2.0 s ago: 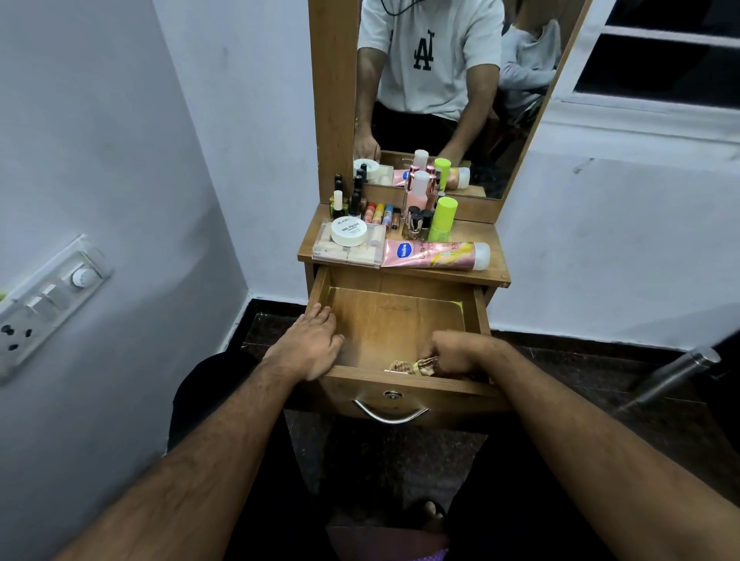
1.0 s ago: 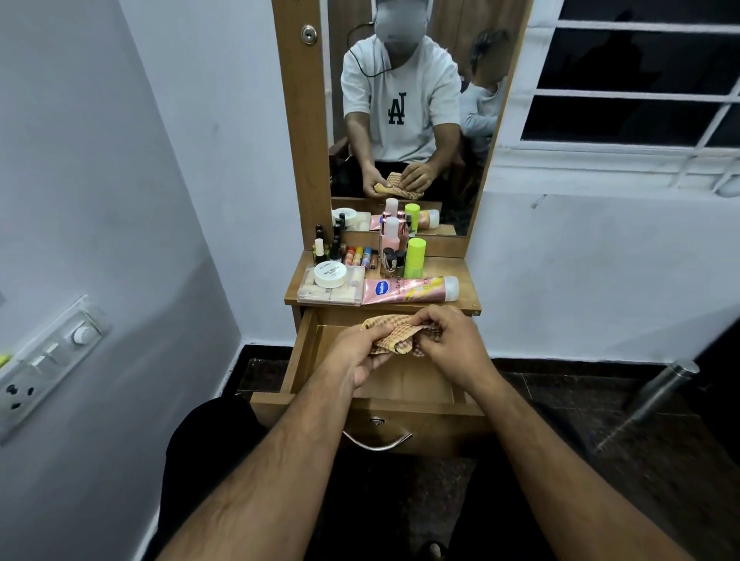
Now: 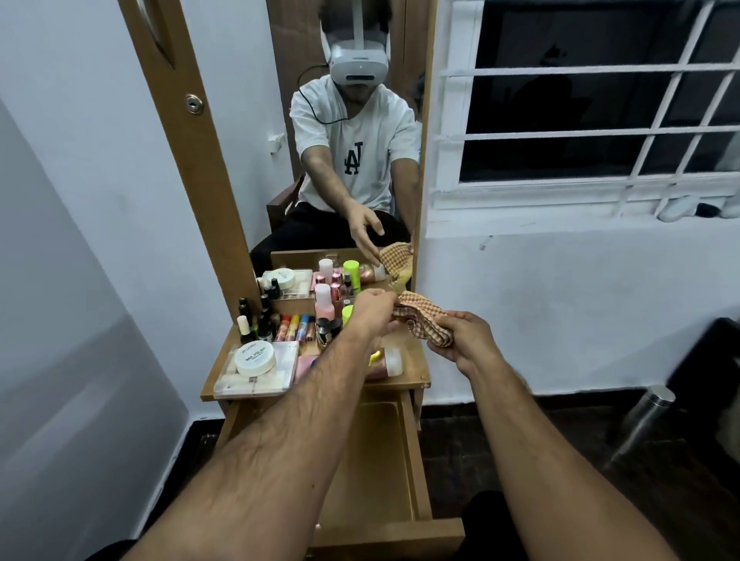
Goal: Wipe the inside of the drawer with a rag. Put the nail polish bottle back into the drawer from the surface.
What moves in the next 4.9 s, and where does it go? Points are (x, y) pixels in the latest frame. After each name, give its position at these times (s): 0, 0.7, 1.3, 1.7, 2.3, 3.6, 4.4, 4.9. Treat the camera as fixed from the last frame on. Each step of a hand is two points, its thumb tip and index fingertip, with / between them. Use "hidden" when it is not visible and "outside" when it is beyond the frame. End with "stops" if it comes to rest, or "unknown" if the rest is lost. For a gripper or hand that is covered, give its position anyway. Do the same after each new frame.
checkered rag: (422, 317) (416, 344) (396, 333) stops
left hand: (393, 300)/(400, 297) (402, 324)/(409, 327) (358, 322)/(358, 307) (251, 349)/(249, 336) (213, 318)/(215, 305) (227, 328)/(230, 318) (238, 321)/(244, 311) (240, 318)/(245, 313)
right hand: (434, 320)/(440, 318) (413, 331)/(423, 334) (391, 310)/(392, 313) (287, 344)/(291, 344) (266, 307)/(261, 303) (279, 313)/(271, 309) stops

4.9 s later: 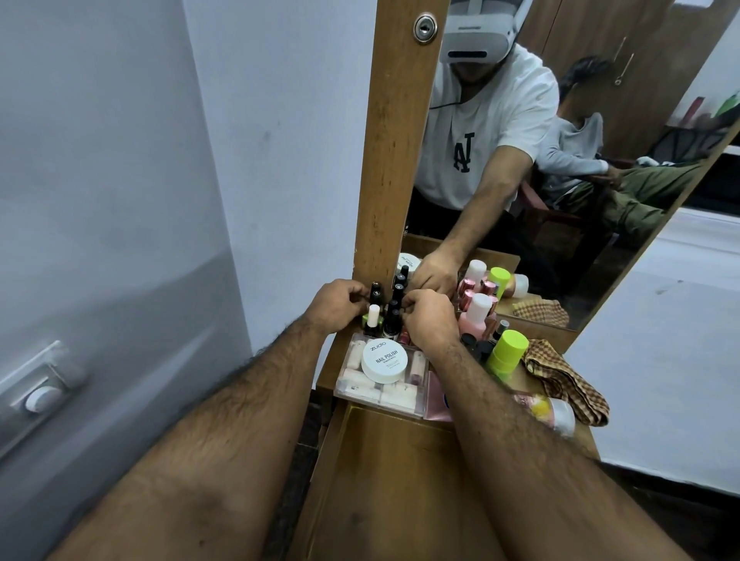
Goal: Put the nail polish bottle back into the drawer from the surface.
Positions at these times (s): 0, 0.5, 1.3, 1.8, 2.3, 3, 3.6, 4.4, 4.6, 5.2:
gold nail polish bottle: hidden (361, 293) (354, 299) (396, 473) (392, 446) (378, 428) (363, 418) (363, 411) (363, 411) (361, 416)
beige nail polish bottle: hidden hidden (426, 314) (430, 486) (422, 475) (398, 438) (383, 422) (382, 413) (383, 412) (383, 419)
left hand: (364, 302)/(369, 297) (360, 296)/(356, 288) (344, 297)/(341, 284) (390, 462)/(388, 454) (387, 447)/(388, 435) (368, 446)/(368, 435) (374, 453)/(379, 432) (373, 450)/(372, 418) (374, 450)/(373, 416) (374, 459)/(372, 426)
right hand: (407, 312)/(400, 307) (405, 307)/(403, 301) (431, 323)/(432, 312) (434, 487)/(434, 472) (434, 478)/(430, 475) (408, 448)/(406, 446) (392, 428)/(391, 426) (391, 414)/(393, 418) (390, 414)/(394, 416) (394, 429)/(393, 419)

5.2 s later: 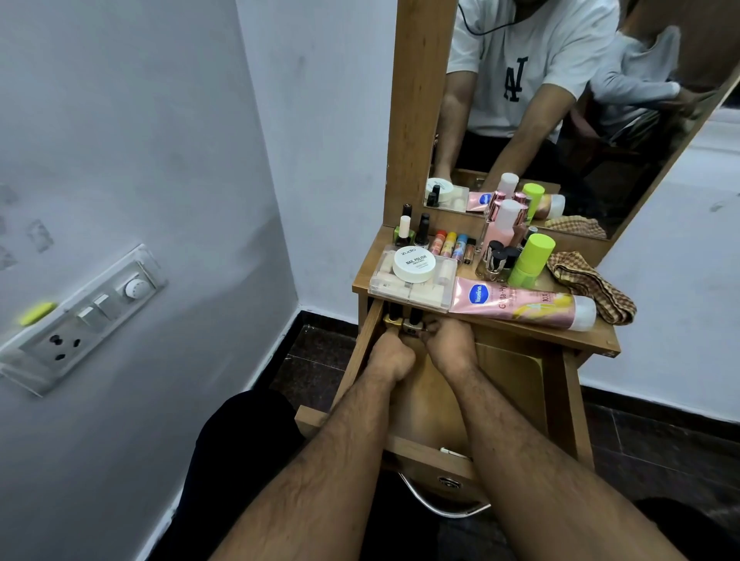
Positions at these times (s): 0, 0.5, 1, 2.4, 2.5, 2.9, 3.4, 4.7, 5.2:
green nail polish bottle: (405, 217) (405, 217) (405, 217) (392, 210) (387, 201) (400, 205) (411, 352) (398, 336) (393, 329)
black nail polish bottle: hidden hidden (425, 218) (430, 208) (431, 199) (441, 198) (431, 356) (414, 339) (411, 332)
left hand: (404, 353)/(403, 330) (402, 352)/(406, 346) (362, 225)/(370, 224) (383, 218)/(387, 205) (378, 208)/(381, 195) (391, 215)/(396, 198) (398, 353)/(403, 344) (411, 360)/(405, 359) (400, 357)/(409, 345)
right hand: (424, 335)/(423, 327) (430, 343)/(424, 341) (449, 241)/(445, 240) (432, 221)/(426, 211) (433, 209)/(428, 197) (441, 214)/(433, 204) (435, 372)/(431, 365) (416, 353)/(417, 346) (414, 348)/(415, 340)

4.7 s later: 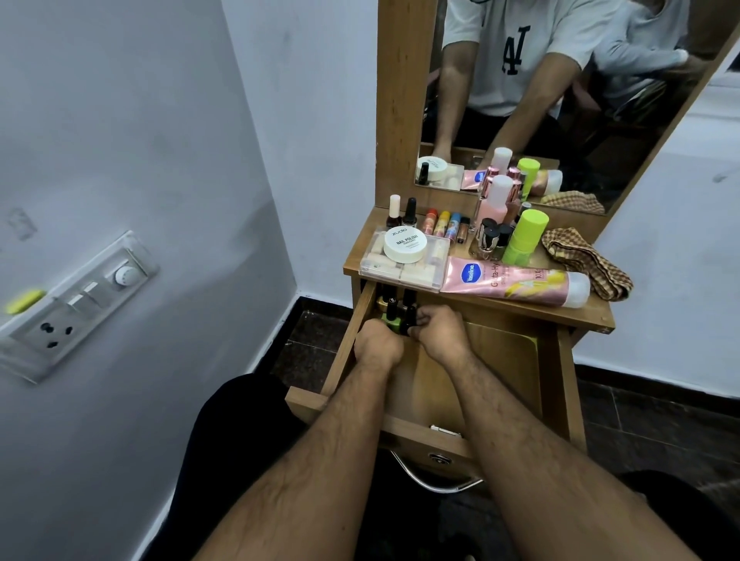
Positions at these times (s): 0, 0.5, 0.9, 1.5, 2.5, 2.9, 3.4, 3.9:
white-capped dark nail polish bottle: (394, 212) (394, 212) (394, 212) (394, 212) (394, 213) (394, 212) (402, 149) (406, 266)
light blue nail polish bottle: (409, 214) (409, 214) (409, 214) (409, 214) (409, 214) (410, 213) (427, 164) (449, 264)
left hand: (404, 341)/(399, 341) (394, 339)/(403, 326) (397, 337)/(402, 321) (397, 330)/(404, 325) (390, 225)/(392, 211) (391, 227)/(395, 218) (401, 165)/(402, 150) (401, 275)/(403, 258)
right hand: (410, 335)/(411, 328) (408, 330)/(409, 322) (408, 326)/(409, 320) (413, 326)/(413, 329) (408, 228)/(413, 224) (410, 229)/(413, 225) (424, 168)/(429, 172) (446, 273)/(448, 268)

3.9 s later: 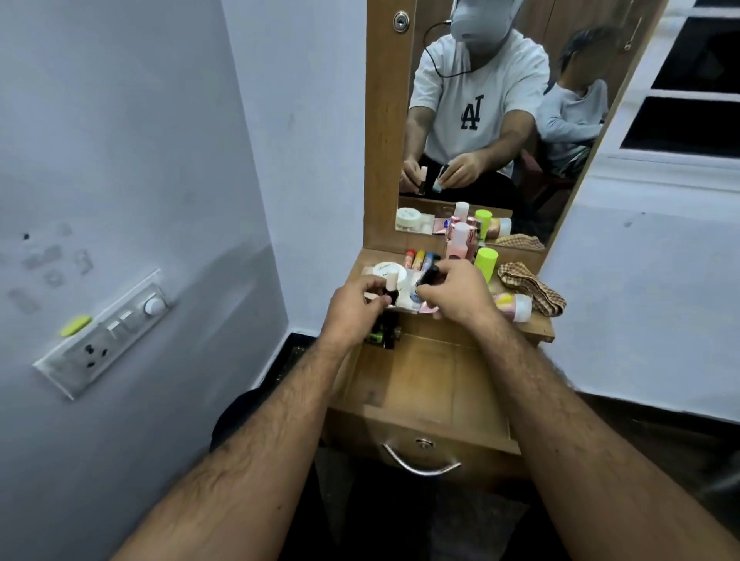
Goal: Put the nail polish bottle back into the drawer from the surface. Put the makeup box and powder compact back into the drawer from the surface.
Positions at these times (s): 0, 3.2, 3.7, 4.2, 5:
white-capped dark nail polish bottle: (391, 289) (370, 338) stops
light blue nail polish bottle: (423, 287) (382, 343) stops
left hand: (387, 297)/(388, 285) (374, 352)/(371, 345) unknown
right hand: (421, 294)/(423, 290) (392, 356)/(390, 348) (388, 355)/(386, 349) (405, 352)/(400, 350) (433, 268)/(429, 268)

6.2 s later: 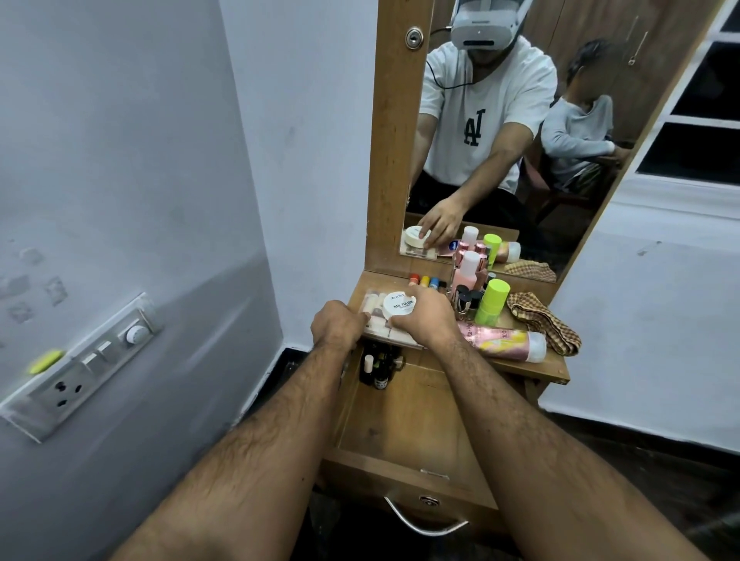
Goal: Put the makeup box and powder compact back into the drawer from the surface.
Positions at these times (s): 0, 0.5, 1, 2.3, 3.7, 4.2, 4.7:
round white powder compact: (399, 305) (399, 305) (409, 296) (405, 319) stops
clear plastic makeup box: (390, 323) (388, 321) (364, 310) (394, 376) (397, 429) (393, 434) (393, 436)
left hand: (369, 312)/(358, 320) (371, 312)/(356, 320) (334, 310)/(338, 313) (361, 386)/(360, 388) (381, 429)/(376, 420) (367, 432)/(364, 421) (367, 436)/(363, 419)
right hand: (389, 318)/(410, 292) (389, 315)/(411, 291) (395, 309)/(418, 284) (420, 381)/(423, 379) (417, 447)/(419, 449) (424, 443)/(416, 444) (428, 448)/(418, 444)

